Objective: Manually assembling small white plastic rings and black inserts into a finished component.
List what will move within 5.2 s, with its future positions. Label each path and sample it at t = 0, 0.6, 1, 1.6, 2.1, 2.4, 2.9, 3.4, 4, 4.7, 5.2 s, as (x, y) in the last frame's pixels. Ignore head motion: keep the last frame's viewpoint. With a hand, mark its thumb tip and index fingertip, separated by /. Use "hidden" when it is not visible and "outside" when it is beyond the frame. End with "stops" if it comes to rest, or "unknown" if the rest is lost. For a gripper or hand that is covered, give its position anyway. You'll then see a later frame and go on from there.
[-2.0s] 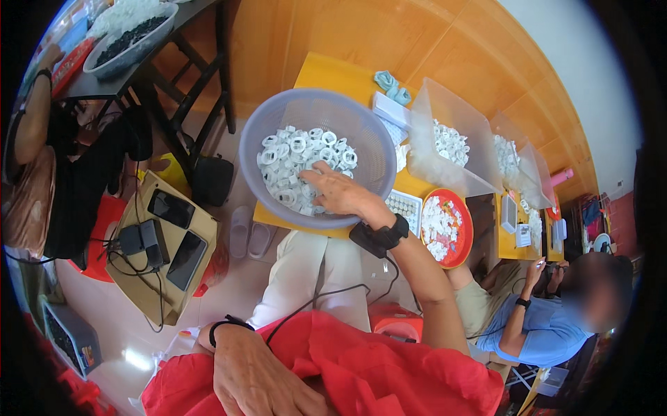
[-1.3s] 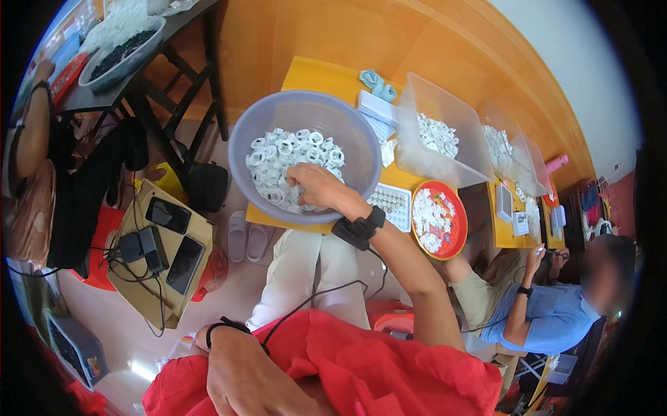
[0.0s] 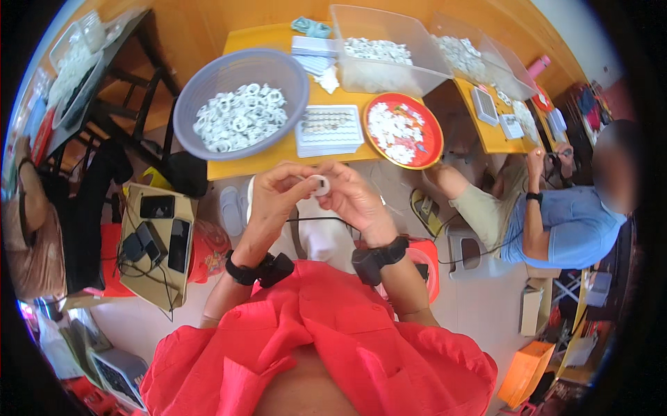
white plastic ring housing: (320, 185) (326, 196) (312, 218) (307, 210) (308, 208) (304, 208) (302, 205) (307, 188) (305, 191) (313, 196) (311, 193)
left hand: (311, 182)/(314, 170) (315, 191)/(317, 190) (309, 210)/(315, 203) (302, 203)/(312, 199) (300, 200)/(311, 199) (298, 202)/(309, 199) (293, 199)/(305, 196) (294, 184)/(306, 176) (299, 189)/(308, 184) (304, 188)/(315, 185) (303, 186)/(314, 183)
right hand: (328, 174)/(320, 171) (335, 190)/(331, 184) (322, 208)/(319, 203) (389, 143)/(392, 136) (369, 129)/(371, 123) (350, 124)/(350, 119) (348, 128)/(348, 124) (321, 189)/(321, 183) (317, 208)/(307, 196) (324, 197)/(325, 192) (323, 201)/(319, 194)

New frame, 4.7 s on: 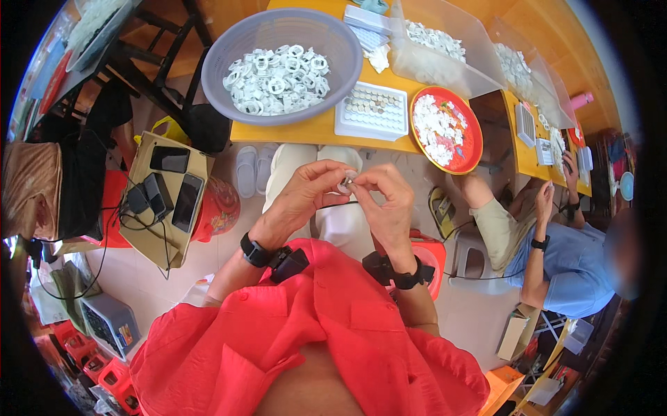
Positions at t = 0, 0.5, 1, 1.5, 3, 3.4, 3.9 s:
white plastic ring housing: (347, 182) (346, 179) (347, 185) (347, 183) (326, 172) (323, 166) (332, 167)
silver button battery: (348, 181) (346, 181) (348, 186) (347, 184) (325, 172) (323, 167) (331, 169)
silver button battery: hidden hidden hidden hidden hidden (382, 108) (341, 164)
left hand: (339, 171)/(350, 170) (337, 169)/(349, 167) (340, 175)/(352, 173) (340, 175)/(350, 172) (316, 163)/(328, 161) (308, 156)/(323, 154) (319, 163)/(332, 157)
right hand: (358, 185)/(361, 181) (356, 190)/(355, 182) (356, 190)/(358, 184) (356, 190)/(359, 186) (390, 115)/(393, 113) (388, 114)/(388, 108) (347, 167)/(348, 161)

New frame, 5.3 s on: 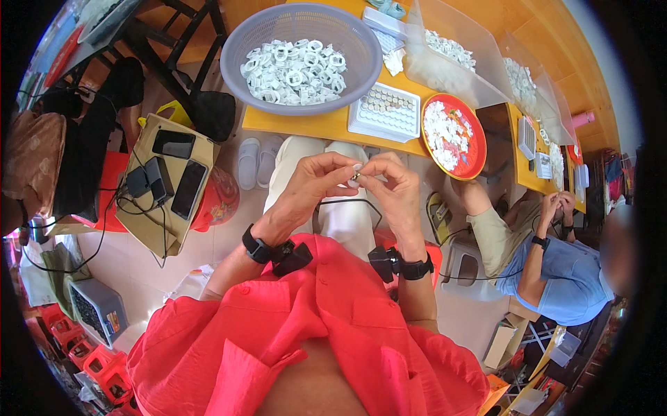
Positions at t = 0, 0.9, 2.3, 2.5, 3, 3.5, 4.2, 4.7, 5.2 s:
small white plastic cover: hidden hidden (454, 139) (426, 149) (359, 174) (359, 180) (359, 181) hidden hidden
right hand: (360, 178)/(362, 171) (359, 181)/(365, 174) (454, 143)/(453, 135) (431, 150)/(428, 143) (362, 181)/(362, 174) (364, 185)/(364, 177) (365, 183)/(368, 179) (358, 183)/(361, 181) (359, 185)/(360, 179)

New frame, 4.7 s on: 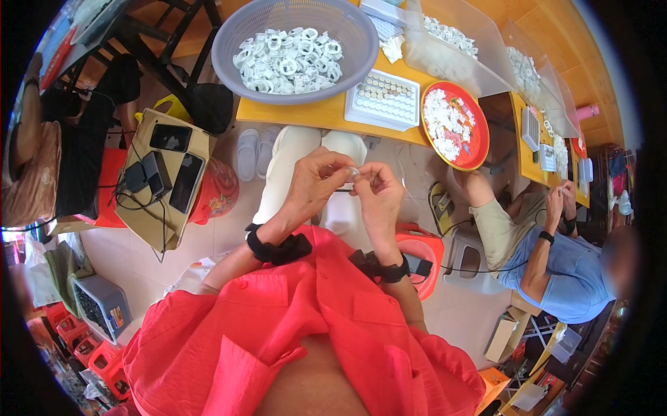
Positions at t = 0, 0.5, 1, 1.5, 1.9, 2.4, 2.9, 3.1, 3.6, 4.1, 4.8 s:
white plastic ring housing: (352, 173) (350, 173) (352, 179) (356, 180) (356, 172) (346, 170) (437, 120) (493, 51) hidden hidden hidden
left hand: (349, 171)/(354, 167) (345, 170)/(349, 163) (345, 183)/(352, 167) (347, 185)/(348, 177) (351, 170)/(354, 162) (340, 170)/(346, 160) (337, 167)/(338, 150) (334, 169)/(337, 162) (326, 170)/(329, 166) (326, 174)/(331, 169) (286, 123)/(316, 114)
right hand: (355, 173)/(358, 172) (356, 175)/(357, 169) (361, 178)/(360, 171) (362, 179)/(362, 173) (364, 172)/(365, 167) (353, 169)/(354, 165) (422, 110)/(419, 113) (498, 58)/(498, 56) (339, 63)/(336, 58) (330, 76)/(329, 75) (340, 135)/(326, 123)

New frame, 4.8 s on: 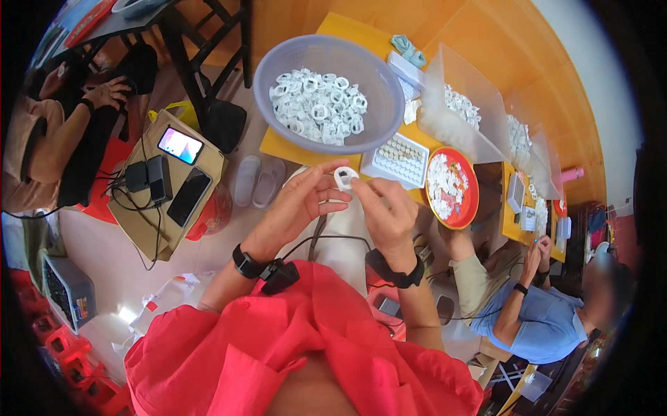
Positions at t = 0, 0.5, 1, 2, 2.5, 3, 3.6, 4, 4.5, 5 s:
white plastic ring housing: (345, 178) (354, 197) (352, 212) (358, 230) (349, 230) (339, 225) (344, 211) (350, 215) (346, 222) (351, 217)
silver button battery: hidden hidden hidden hidden hidden hidden (402, 161) (354, 213) stops
left hand: (320, 171)/(344, 167) (343, 193)/(355, 181) (344, 217)/(352, 200) (353, 222)/(362, 221) (344, 219)/(350, 222) (333, 215)/(340, 216) (335, 200)/(345, 201) (344, 207)/(351, 204) (346, 214)/(351, 211) (344, 208)/(353, 207)
right hand: (365, 191)/(359, 180) (375, 214)/(381, 206) (345, 225)/(361, 202) (359, 239)/(372, 222) (435, 209)/(436, 206) (404, 159)/(406, 158) (403, 169)/(404, 164) (361, 219)/(367, 215) (356, 225)/(356, 221) (360, 226)/(361, 220)

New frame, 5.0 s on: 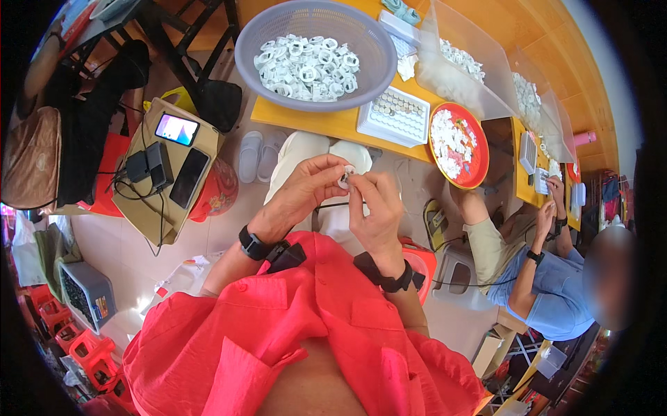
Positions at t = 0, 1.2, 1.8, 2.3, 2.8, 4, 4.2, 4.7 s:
white plastic ring housing: (346, 177) (336, 171) (336, 173) (343, 176) (341, 183) (356, 186) (355, 188) (353, 191)
silver button battery: hidden hidden (387, 110) (346, 173) (342, 182) hidden hidden hidden
left hand: (337, 168)/(348, 167) (327, 161)/(337, 160) (326, 164)/(336, 163) (334, 165)/(343, 164) (338, 171)/(343, 170) (353, 179)/(359, 177) (353, 179)/(360, 177) (350, 181)/(357, 183)
right hand: (357, 187)/(355, 179) (393, 118)/(395, 113) (393, 116)/(393, 112) (353, 178)/(358, 171) (353, 182)/(353, 175) (361, 186)/(364, 181) (359, 186)/(364, 181) (356, 189)/(358, 183)

